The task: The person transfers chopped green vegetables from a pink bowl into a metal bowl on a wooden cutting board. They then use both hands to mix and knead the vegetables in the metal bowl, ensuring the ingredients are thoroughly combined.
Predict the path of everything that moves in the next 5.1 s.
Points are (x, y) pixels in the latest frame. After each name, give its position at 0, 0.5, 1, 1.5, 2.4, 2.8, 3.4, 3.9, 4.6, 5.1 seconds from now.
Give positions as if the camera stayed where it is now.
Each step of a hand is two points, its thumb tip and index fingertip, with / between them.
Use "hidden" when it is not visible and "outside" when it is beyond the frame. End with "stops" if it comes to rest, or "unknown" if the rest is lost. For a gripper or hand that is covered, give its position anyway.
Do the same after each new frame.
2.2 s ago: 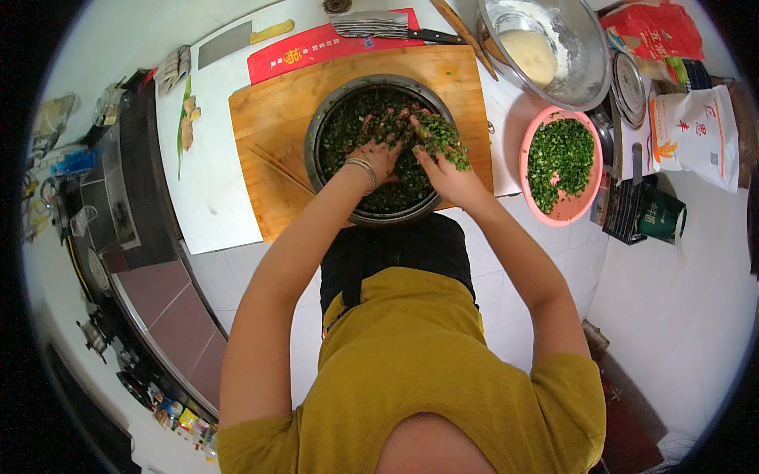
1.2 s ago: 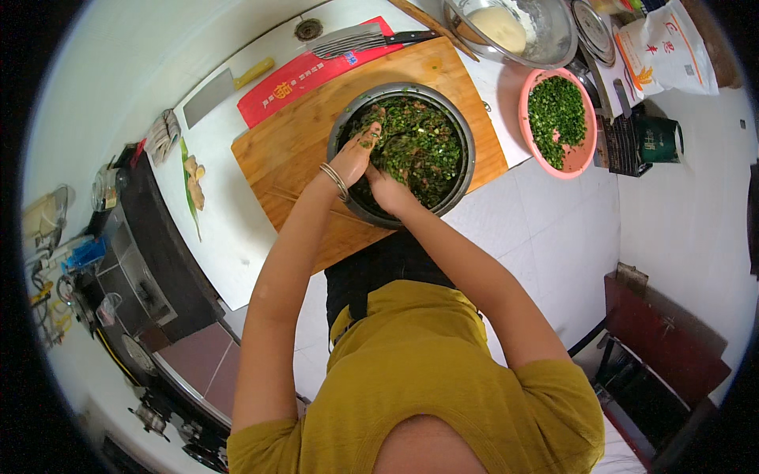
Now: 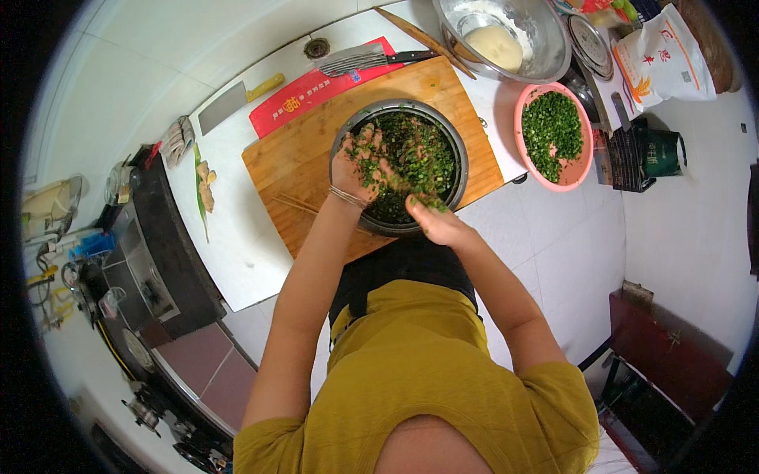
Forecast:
chopped greens and meat filling: (406, 159) (406, 154) (404, 167) (382, 194) (391, 183) (404, 173) (392, 164) stops
left hand: (354, 131)/(377, 120) (358, 149)/(385, 137) (369, 135)/(400, 130) (346, 118)/(378, 117) (344, 143)/(374, 122) (350, 136)/(374, 107) (364, 153)/(385, 125) (353, 153)/(378, 130) (403, 183)/(405, 159) (368, 160)/(403, 157)
right hand: (405, 203)/(400, 197) (399, 183)/(395, 175) (417, 183)/(408, 166) (470, 166)/(463, 124) (429, 163)/(432, 157) (404, 194)/(409, 199) (413, 168)/(403, 176) (407, 166)/(400, 168) (387, 170)/(385, 177) (413, 145)/(408, 155)

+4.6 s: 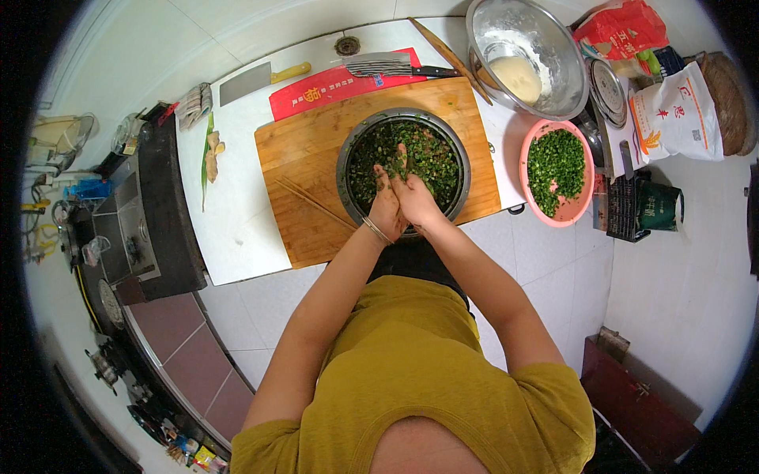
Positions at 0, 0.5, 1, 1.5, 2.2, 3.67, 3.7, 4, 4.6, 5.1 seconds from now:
left hand: (403, 190)/(410, 168) (376, 161)/(409, 165) (416, 192)/(413, 176) (406, 171)/(404, 180) (416, 168)/(420, 171) (391, 158)/(387, 169) (389, 162)/(383, 170) (395, 181)/(379, 178) (387, 184)/(372, 170) (392, 185)/(376, 172)
right hand: (391, 175)/(388, 182) (420, 155)/(413, 164) (399, 178)/(389, 173) (473, 147)/(433, 127) (463, 164)/(408, 144) (424, 187)/(424, 167) (418, 190)/(420, 168) (456, 170)/(427, 171) (608, 225)/(506, 296) (630, 244)/(532, 314)

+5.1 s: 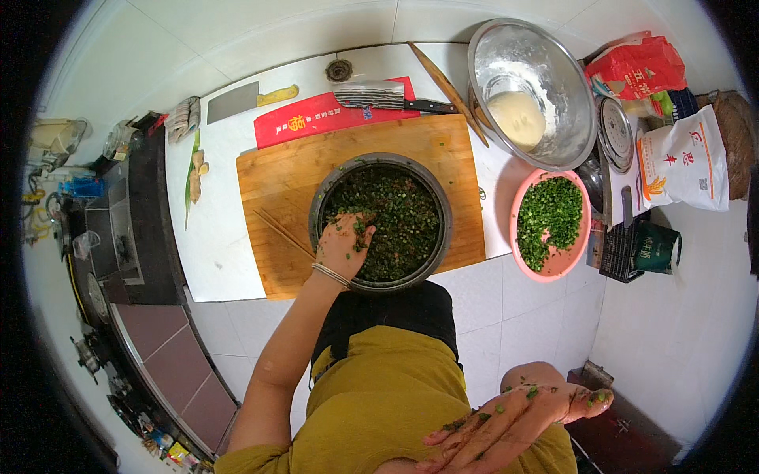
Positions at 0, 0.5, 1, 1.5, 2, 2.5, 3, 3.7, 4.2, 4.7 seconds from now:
left hand: (370, 233)/(355, 216) (371, 242)/(356, 227) (378, 242)/(360, 208) (384, 227)/(365, 186) (388, 233)/(383, 196) (376, 249)/(394, 221) (383, 266)/(388, 249) (381, 263)/(390, 246) (385, 262)/(387, 247) (388, 270)/(401, 260)
right hand: (587, 389)/(456, 441) (518, 279)/(441, 285) (392, 259)/(387, 248) (381, 259)/(385, 261) (380, 233)/(381, 240) (402, 204)/(398, 219) (389, 225)/(388, 233) (373, 238)/(378, 237) (403, 208)/(402, 217) (376, 239)/(388, 229)

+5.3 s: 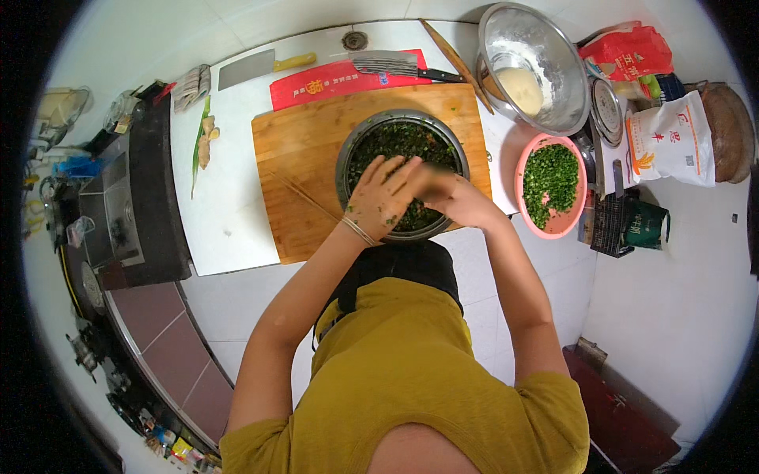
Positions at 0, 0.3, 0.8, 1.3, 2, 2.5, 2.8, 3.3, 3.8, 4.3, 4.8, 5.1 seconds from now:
left hand: (403, 195)/(422, 172) (386, 188)/(393, 169) (388, 198)/(395, 181) (392, 191)/(400, 174) (408, 199)/(425, 177) (425, 202)/(430, 190) (403, 188)/(404, 177) (391, 190)/(393, 184) (394, 200)/(397, 192) stops
right hand: (428, 202)/(423, 189) (450, 220)/(432, 192) (534, 427)/(499, 404) (508, 329)/(492, 317) (429, 200)/(430, 193) (420, 204)/(411, 192) (418, 207)/(414, 194) (480, 140)/(480, 137) (445, 114)/(443, 107) (469, 136)/(467, 131) (457, 145)/(455, 141) (466, 154)/(464, 149)

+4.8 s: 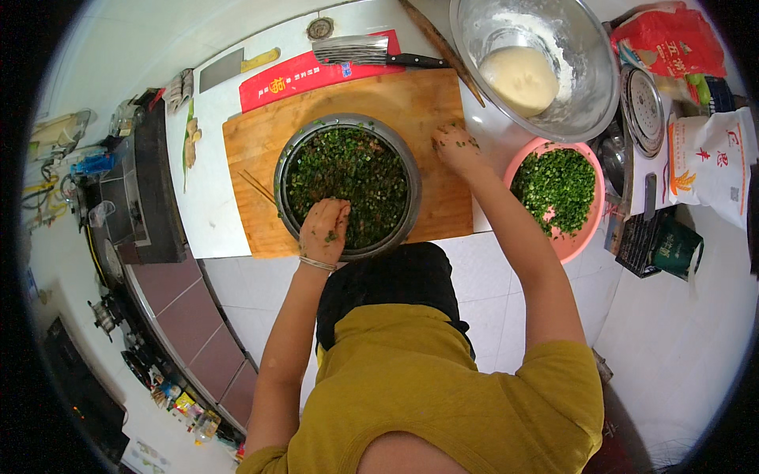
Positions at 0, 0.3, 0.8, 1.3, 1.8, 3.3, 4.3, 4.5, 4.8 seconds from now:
left hand: (341, 212)/(344, 206) (338, 216)/(341, 209) (333, 218)/(337, 213) (327, 217)/(330, 213) (325, 209)/(331, 198) (357, 216)/(362, 193) (352, 213)/(356, 197) (341, 189)/(339, 177) (346, 180)/(337, 159)
right hand: (439, 143)/(438, 139) (445, 157)/(445, 150) (419, 235)/(421, 226) (415, 226)/(421, 217) (363, 218)/(362, 203) (426, 212)/(341, 194) (422, 197)/(362, 165) (443, 211)/(371, 181) (346, 221)/(353, 210)

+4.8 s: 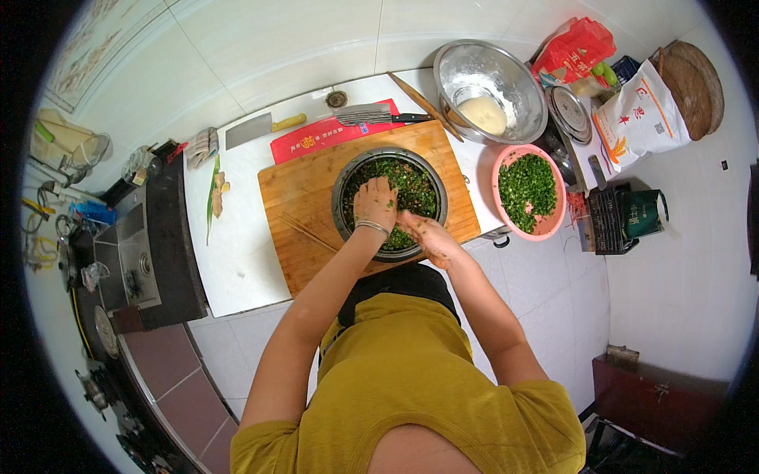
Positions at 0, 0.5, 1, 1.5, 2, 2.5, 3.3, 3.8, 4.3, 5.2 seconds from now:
left hand: (392, 192)/(382, 180) (399, 197)/(372, 174) (398, 206)/(382, 178) (395, 215)/(377, 180) (400, 214)/(383, 180) (408, 211)/(389, 181) (401, 201)/(373, 181) (410, 220)/(393, 187) (412, 226)/(409, 195) (418, 232)/(424, 231)
right hand: (406, 211)/(399, 216) (392, 218)/(387, 221) (398, 208)/(390, 213) (406, 217)/(399, 213) (396, 226)/(388, 226) (416, 190)/(410, 200) (396, 211)/(387, 216) (415, 191)/(410, 209) (407, 191)/(398, 199) (394, 239)/(380, 223)

